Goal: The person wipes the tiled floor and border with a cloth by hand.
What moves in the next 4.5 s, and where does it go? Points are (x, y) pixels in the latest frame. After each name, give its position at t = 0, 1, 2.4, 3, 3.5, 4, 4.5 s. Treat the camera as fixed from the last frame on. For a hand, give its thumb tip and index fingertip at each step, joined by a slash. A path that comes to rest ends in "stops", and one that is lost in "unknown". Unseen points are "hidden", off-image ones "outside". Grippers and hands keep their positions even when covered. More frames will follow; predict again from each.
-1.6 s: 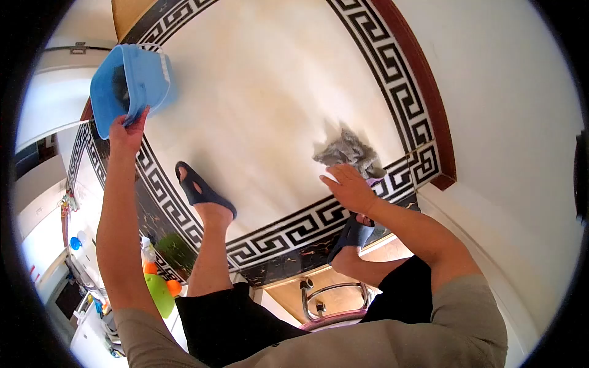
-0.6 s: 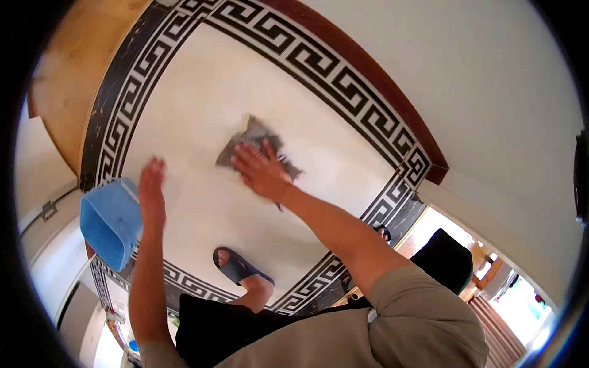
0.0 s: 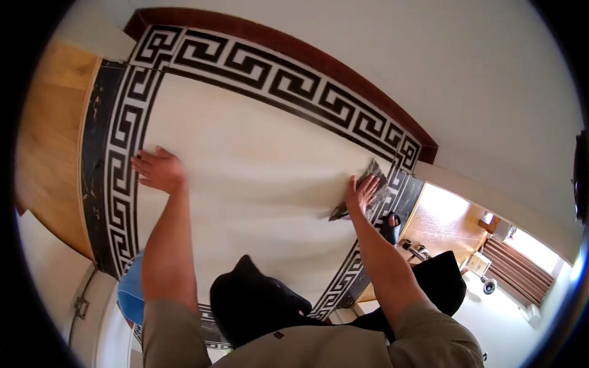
gray cleaning cloth: (365, 190) (208, 88) (164, 56) (148, 61) (147, 86) (160, 70) (317, 98)
right hand: (353, 177)/(374, 174) (193, 98)/(187, 81) (145, 63)/(143, 45) (129, 70)/(132, 49) (134, 109)/(127, 90) (145, 87)/(139, 68) (304, 105)/(304, 82)

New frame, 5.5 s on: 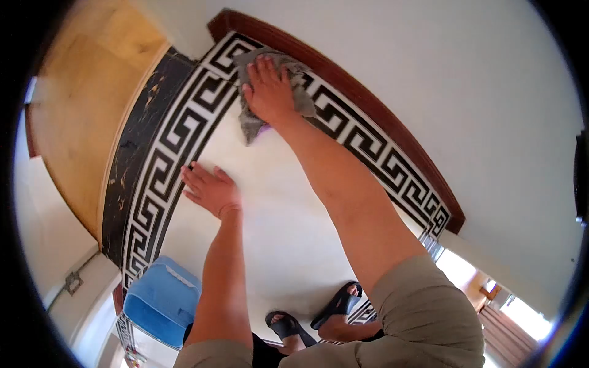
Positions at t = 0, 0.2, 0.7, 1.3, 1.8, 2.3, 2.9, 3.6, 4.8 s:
gray cleaning cloth: (271, 90) (325, 121) (403, 213) (275, 102) (420, 214) (328, 144) (432, 224) stops
right hand: (246, 85)/(254, 63) (306, 123)/(309, 99) (403, 200)/(417, 199) (250, 107)/(255, 84) (415, 208)/(422, 199) (308, 146)/(319, 125) (431, 214)/(441, 206) (436, 214)/(445, 213) (438, 217)/(444, 219)

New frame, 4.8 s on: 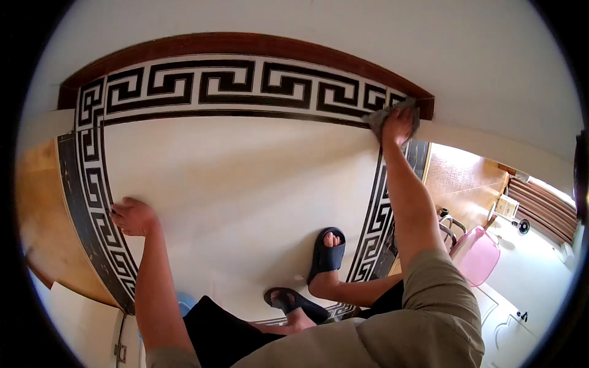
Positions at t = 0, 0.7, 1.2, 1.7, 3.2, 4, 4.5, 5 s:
gray cleaning cloth: (394, 121) (392, 114) (311, 103) (185, 108) (273, 133) (235, 130) (151, 119) (326, 134)
right hand: (396, 109)/(408, 108) (394, 102)/(406, 104) (294, 91)/(311, 74) (166, 119)/(168, 95) (256, 126)/(263, 111) (221, 126)/(226, 112) (137, 133)/(137, 116) (322, 129)/(327, 118)

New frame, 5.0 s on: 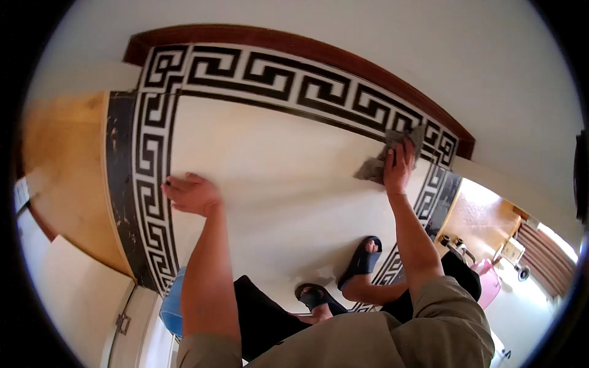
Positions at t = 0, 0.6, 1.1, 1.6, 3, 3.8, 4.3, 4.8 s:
gray cleaning cloth: (394, 156) (246, 109) (271, 118) (196, 99) (300, 125) (256, 109) (236, 103) (239, 100)
right hand: (391, 152)/(397, 143) (224, 113)/(229, 95) (263, 119)/(266, 104) (187, 106)/(189, 88) (272, 92)/(280, 88) (223, 85)/(230, 79) (195, 82)/(202, 76) (200, 83)/(208, 77)

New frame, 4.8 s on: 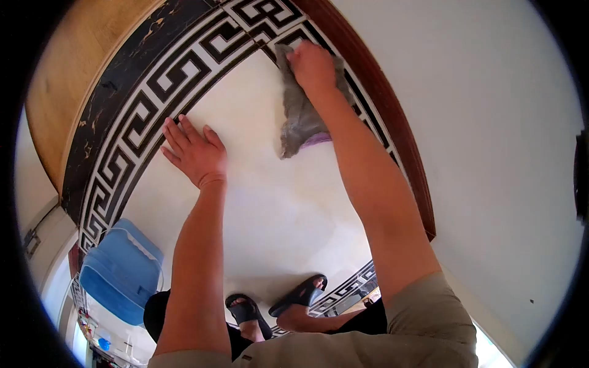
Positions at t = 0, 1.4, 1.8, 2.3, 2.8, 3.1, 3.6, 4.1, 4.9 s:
gray cleaning cloth: (309, 99) (300, 93) (299, 80) (271, 116) (324, 150) (299, 118) (334, 156) (359, 194) (370, 219)
right hand: (290, 56)/(299, 57) (289, 55)/(299, 60) (298, 31)/(304, 30) (238, 109)/(236, 83) (319, 128)/(332, 112) (281, 77)/(288, 52) (326, 136)/(331, 120) (352, 168)/(365, 156) (372, 207)/(383, 198)

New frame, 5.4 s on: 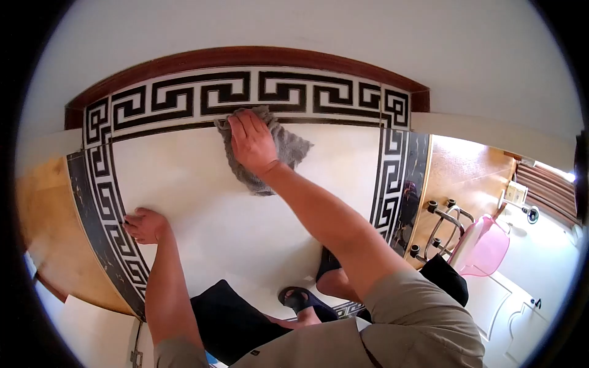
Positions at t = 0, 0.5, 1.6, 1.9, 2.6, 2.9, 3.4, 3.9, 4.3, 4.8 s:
gray cleaning cloth: (260, 149) (318, 149) (341, 149) (279, 148) (311, 143) (308, 142) (305, 144) (310, 148) (313, 150) (308, 150)
left hand: (136, 209)/(125, 217) (137, 211)/(125, 218) (136, 209)/(125, 217) (136, 210)/(125, 218) (136, 211)/(125, 218) (136, 210)/(124, 217) (137, 210)/(125, 217) (136, 211)/(124, 218) (137, 210)/(125, 216) (103, 190)/(93, 193)
right hand: (238, 135)/(233, 119) (308, 123)/(312, 110) (338, 123)/(347, 113) (255, 130)/(260, 114) (303, 130)/(306, 114) (299, 123)/(304, 106) (300, 129)/(303, 107) (301, 137)/(302, 112) (294, 140)/(303, 109) (307, 132)/(304, 109)

